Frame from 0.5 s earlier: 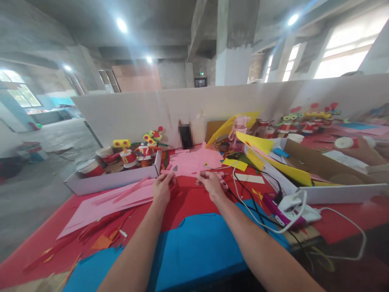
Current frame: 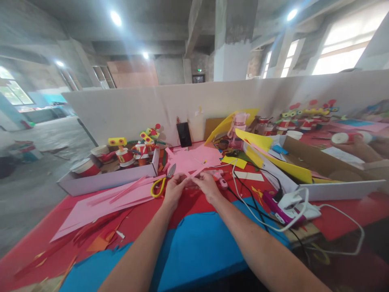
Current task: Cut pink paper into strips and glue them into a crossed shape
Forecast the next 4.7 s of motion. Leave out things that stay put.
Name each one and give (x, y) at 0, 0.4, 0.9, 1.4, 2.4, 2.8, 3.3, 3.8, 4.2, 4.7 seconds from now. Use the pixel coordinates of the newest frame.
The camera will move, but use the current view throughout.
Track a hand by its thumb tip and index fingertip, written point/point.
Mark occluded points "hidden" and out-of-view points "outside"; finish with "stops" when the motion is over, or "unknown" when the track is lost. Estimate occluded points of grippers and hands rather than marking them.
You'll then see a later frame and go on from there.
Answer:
pink paper strip: (181, 169) (175, 167) (178, 164) (179, 164) (182, 160) (189, 155) (190, 154) (189, 156) (184, 163) (190, 155)
pink paper strip: (197, 171) (198, 170) (199, 173) (202, 173) (206, 168) (217, 167) (219, 166) (216, 165) (208, 167) (216, 162)
left hand: (190, 178)/(189, 178) (188, 177)/(188, 181) (190, 178)/(188, 182) (190, 178)/(188, 182) (184, 150)/(183, 145) (192, 133)/(176, 129) (189, 132)/(177, 128) (183, 134)/(173, 130) (180, 148)/(184, 143) (190, 137)/(178, 131)
right hand: (188, 177)/(192, 179) (187, 179)/(191, 181) (188, 178)/(191, 180) (189, 178)/(190, 181) (193, 172)/(192, 176) (199, 168)/(196, 172) (200, 166)/(197, 170) (199, 168)/(197, 172) (194, 172)/(193, 176) (200, 168)/(198, 171)

